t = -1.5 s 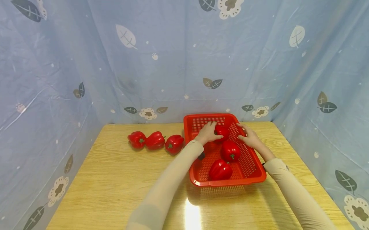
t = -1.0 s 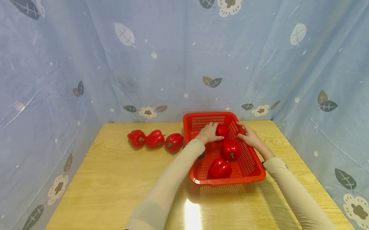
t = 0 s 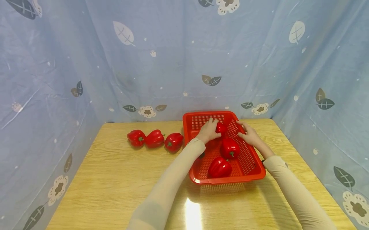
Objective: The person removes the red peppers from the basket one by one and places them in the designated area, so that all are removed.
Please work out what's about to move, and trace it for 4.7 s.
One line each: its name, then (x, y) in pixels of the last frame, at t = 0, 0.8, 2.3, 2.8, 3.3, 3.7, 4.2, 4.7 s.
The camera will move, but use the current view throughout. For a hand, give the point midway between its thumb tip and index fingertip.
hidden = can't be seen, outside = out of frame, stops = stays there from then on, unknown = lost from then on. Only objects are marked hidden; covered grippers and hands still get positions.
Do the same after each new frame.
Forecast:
red bell pepper: (221, 130) (221, 128) (222, 128) (221, 125) (218, 121) (213, 121) (204, 123) (196, 125)
left hand: (221, 128) (222, 125) (223, 125) (221, 123) (218, 119) (211, 119) (203, 121) (194, 124)

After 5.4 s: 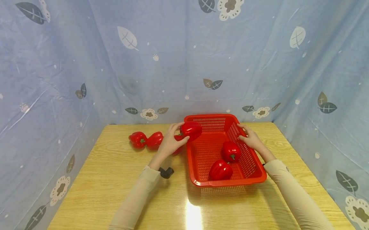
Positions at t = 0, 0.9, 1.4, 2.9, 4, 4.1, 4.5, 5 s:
red bell pepper: (191, 131) (179, 136) (171, 138) (146, 149) (134, 155) (133, 156) stops
left hand: (188, 131) (176, 136) (167, 138) (142, 151) (128, 157) (128, 158) stops

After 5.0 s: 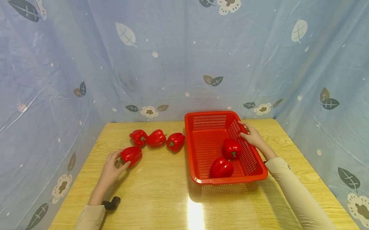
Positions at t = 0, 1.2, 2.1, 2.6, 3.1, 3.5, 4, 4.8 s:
left hand: (126, 157) (133, 147) (156, 146) (163, 143) (172, 140) (180, 139) (194, 140) (210, 141)

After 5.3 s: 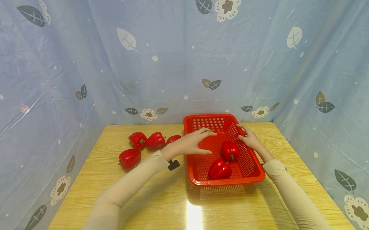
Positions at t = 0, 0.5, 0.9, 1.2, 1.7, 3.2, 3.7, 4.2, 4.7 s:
left hand: (215, 145) (223, 150) (226, 154) (228, 158) (231, 164) (223, 171) (222, 170) (223, 167) (222, 164)

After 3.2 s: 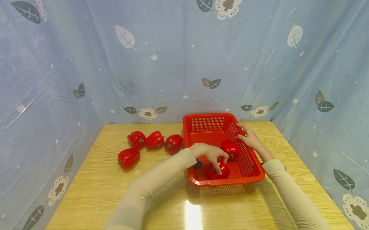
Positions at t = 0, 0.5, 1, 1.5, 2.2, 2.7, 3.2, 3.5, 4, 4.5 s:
red bell pepper: (218, 171) (217, 170) (218, 168) (218, 165) (216, 160) (213, 156) (210, 151) (207, 149) (201, 146) (196, 144)
left hand: (223, 170) (222, 170) (223, 166) (222, 164) (218, 158) (214, 154) (210, 149) (206, 147) (200, 145) (195, 143)

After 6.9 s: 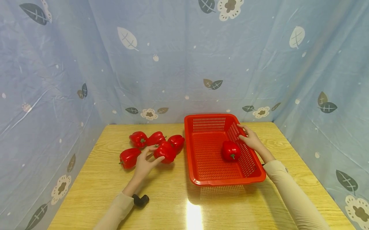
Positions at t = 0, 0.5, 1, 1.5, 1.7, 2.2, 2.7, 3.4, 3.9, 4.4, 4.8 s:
red bell pepper: (165, 152) (162, 157) (159, 159) (155, 159) (154, 159) (153, 159) stops
left hand: (161, 154) (158, 157) (155, 160) (151, 162) (149, 162) (148, 163) (146, 163) (144, 159) (146, 154) (154, 150) (165, 148)

